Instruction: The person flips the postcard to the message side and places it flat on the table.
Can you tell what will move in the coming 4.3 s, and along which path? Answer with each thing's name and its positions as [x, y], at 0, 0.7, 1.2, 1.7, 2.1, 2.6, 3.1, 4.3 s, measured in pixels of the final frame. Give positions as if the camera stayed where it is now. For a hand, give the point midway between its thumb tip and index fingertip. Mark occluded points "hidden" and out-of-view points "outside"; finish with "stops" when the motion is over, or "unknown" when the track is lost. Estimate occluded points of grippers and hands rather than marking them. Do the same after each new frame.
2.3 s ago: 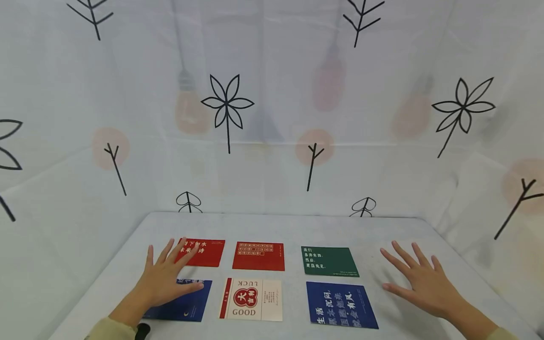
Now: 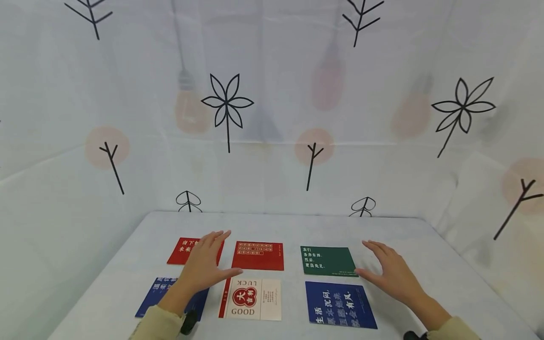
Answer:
left hand: [243, 252] [257, 251] [268, 250] [281, 249] [289, 248] [301, 250] [310, 250] [312, 256]
right hand: [368, 257] [362, 255] [358, 252] [356, 250] [353, 250] [349, 248] [350, 247] [351, 257]

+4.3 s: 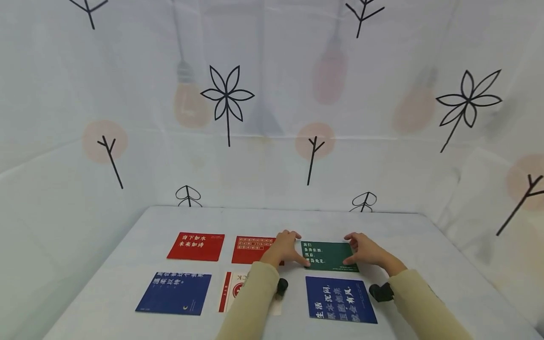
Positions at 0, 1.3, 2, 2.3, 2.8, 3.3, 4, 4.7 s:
green postcard with white back: [329, 256] [329, 253] [329, 248] [329, 246] stops
left hand: [313, 252] [313, 246] [313, 247] [313, 245] [313, 241] stops
right hand: [352, 253] [356, 247] [362, 252] [364, 247] [367, 242] [371, 240] [367, 242] [365, 243]

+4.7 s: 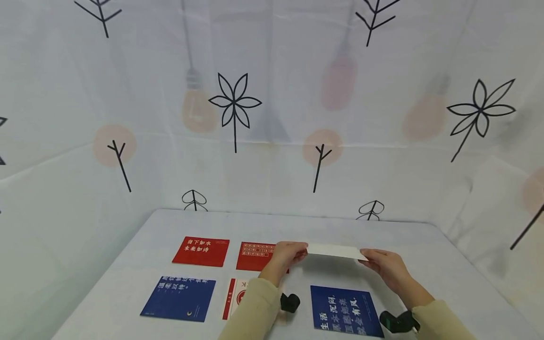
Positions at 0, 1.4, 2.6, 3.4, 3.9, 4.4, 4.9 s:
green postcard with white back: [336, 251] [336, 254] [334, 261] stops
left hand: [316, 247] [316, 250] [316, 258] stops
right hand: [371, 253] [371, 255] [368, 263] stops

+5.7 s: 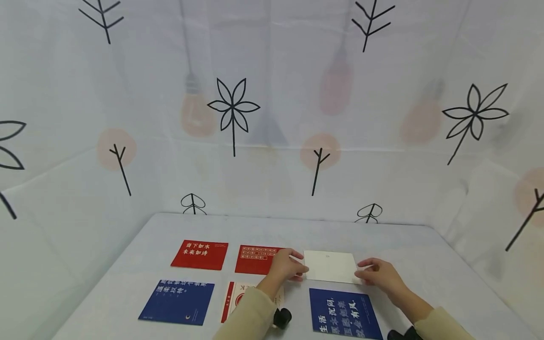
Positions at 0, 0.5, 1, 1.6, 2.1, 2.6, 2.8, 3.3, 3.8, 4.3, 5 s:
blue postcard with large text and white back: [344, 314] [344, 314] [344, 314] [344, 314] [344, 314] [344, 313] [344, 313] [343, 307] [340, 298] [338, 290] [341, 286]
left hand: [313, 266] [315, 276] [318, 287] [321, 298] [320, 303] [320, 304] [320, 302] [320, 296] [318, 291] stops
right hand: [367, 271] [367, 277] [367, 289] [371, 304] [374, 307] [374, 306] [374, 305] [375, 301] [375, 295] [379, 288] [381, 288]

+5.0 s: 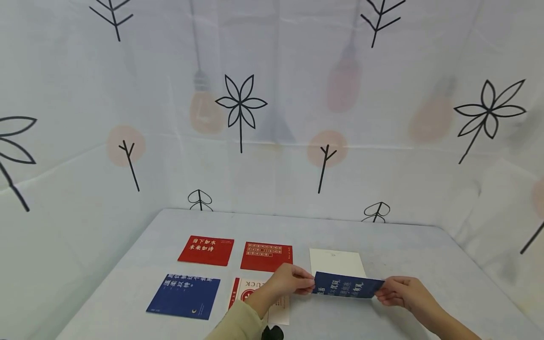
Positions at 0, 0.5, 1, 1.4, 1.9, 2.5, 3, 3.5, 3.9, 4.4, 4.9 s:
blue postcard with large text and white back: [347, 285] [345, 286] [347, 294] [346, 300] [347, 306] stops
left hand: [324, 285] [323, 286] [323, 290] [321, 291] [322, 295] [324, 299] [324, 298] [324, 296] [322, 288] [311, 279] [294, 272]
right hand: [388, 288] [385, 293] [383, 296] [382, 299] [383, 304] [384, 308] [384, 309] [382, 304] [377, 296] [365, 289] [353, 283]

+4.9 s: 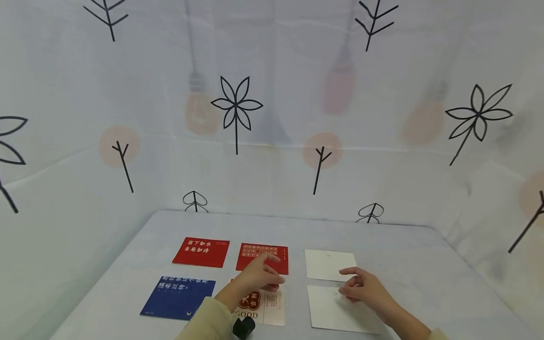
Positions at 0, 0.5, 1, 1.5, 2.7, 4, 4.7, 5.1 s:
left hand: [290, 272] [275, 269] [262, 261] [252, 256] [246, 255] stops
right hand: [348, 283] [333, 279] [322, 272] [311, 261] [291, 256] stops

